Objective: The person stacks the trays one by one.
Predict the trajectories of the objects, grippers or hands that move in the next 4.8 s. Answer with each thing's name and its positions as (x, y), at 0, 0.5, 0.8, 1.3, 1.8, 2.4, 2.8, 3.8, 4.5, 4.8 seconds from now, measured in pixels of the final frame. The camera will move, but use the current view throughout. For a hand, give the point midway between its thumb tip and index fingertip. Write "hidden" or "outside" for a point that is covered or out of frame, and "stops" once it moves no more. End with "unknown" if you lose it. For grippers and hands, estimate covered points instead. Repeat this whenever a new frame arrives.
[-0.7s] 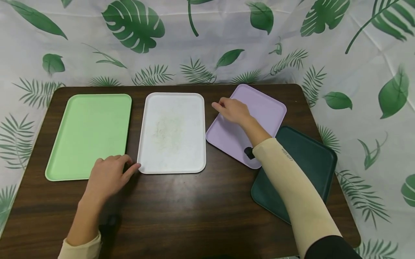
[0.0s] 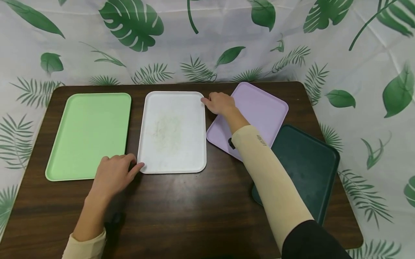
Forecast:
white tray: (172, 132) (173, 132) (173, 131) (170, 132) (166, 135) (167, 147) (164, 162) (165, 183) stops
left hand: (140, 166) (140, 166) (140, 165) (137, 166) (131, 171) (131, 187) (128, 206) (128, 230) stops
right hand: (208, 100) (205, 102) (206, 102) (205, 102) (202, 105) (203, 115) (201, 127) (203, 145) stops

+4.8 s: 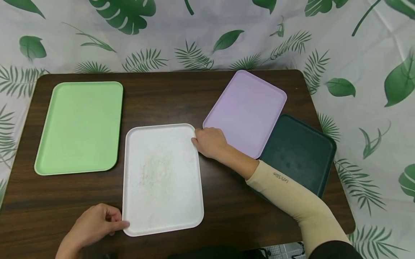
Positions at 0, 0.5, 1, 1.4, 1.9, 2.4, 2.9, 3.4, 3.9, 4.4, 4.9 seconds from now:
left hand: (125, 226) (125, 226) (125, 221) (122, 208) (140, 175) (174, 160) (196, 137) (204, 126) stops
right hand: (199, 139) (198, 139) (200, 139) (215, 131) (248, 121) (282, 111) (294, 103) (296, 101) (288, 105) stops

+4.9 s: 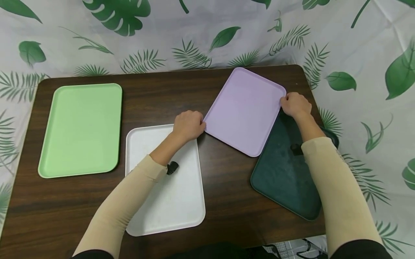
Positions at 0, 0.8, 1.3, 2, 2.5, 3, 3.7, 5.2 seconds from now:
lilac tray: (244, 111) (238, 112) (230, 112) (210, 123) (189, 144) (172, 166) (162, 178) (162, 175)
left hand: (203, 125) (196, 127) (187, 133) (166, 157) (148, 190) (130, 219) (121, 233) (139, 195)
right hand: (287, 102) (281, 100) (274, 98) (253, 100) (229, 112) (210, 127) (198, 137) (235, 124)

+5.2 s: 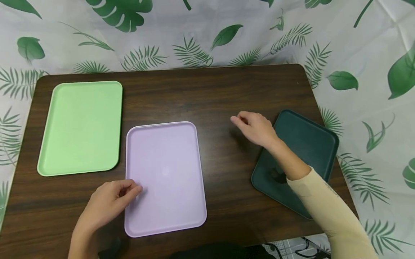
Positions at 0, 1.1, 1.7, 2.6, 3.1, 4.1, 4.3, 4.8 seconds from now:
dark green tray: (302, 155) (302, 155) (302, 155) (295, 163) (296, 163) (287, 156) (282, 155) (265, 151)
left hand: (140, 194) (221, 180) (246, 183) (253, 181) (252, 179) (243, 175) (237, 174) (215, 173)
right hand: (237, 123) (321, 128) (342, 145) (340, 146) (340, 146) (334, 139) (330, 137) (315, 130)

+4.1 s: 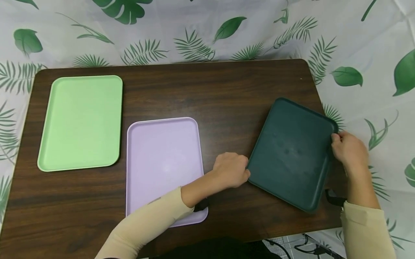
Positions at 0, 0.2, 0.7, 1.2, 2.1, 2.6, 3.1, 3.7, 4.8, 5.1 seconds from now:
dark green tray: (292, 154) (288, 152) (270, 147) (244, 147) (190, 167) (167, 175) (161, 174) (163, 173) (154, 173) (154, 173)
left hand: (245, 172) (239, 171) (217, 170) (192, 180) (144, 217) (126, 229) (122, 229) (125, 228) (124, 225) (120, 214)
right hand: (338, 136) (334, 134) (318, 128) (290, 123) (233, 131) (208, 135) (201, 134) (202, 135) (202, 135) (202, 129)

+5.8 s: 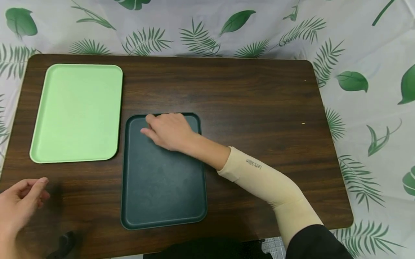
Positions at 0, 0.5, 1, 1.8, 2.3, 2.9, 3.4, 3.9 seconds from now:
light green tray: (78, 112) (78, 112) (78, 112) (78, 112) (77, 113) (75, 114) (77, 110) (109, 107)
left hand: (48, 183) (33, 173) (36, 165) (38, 163) (39, 166) (35, 168) (41, 171) (72, 169)
right hand: (151, 131) (120, 150) (116, 153) (117, 150) (122, 147) (123, 144) (132, 142) (165, 146)

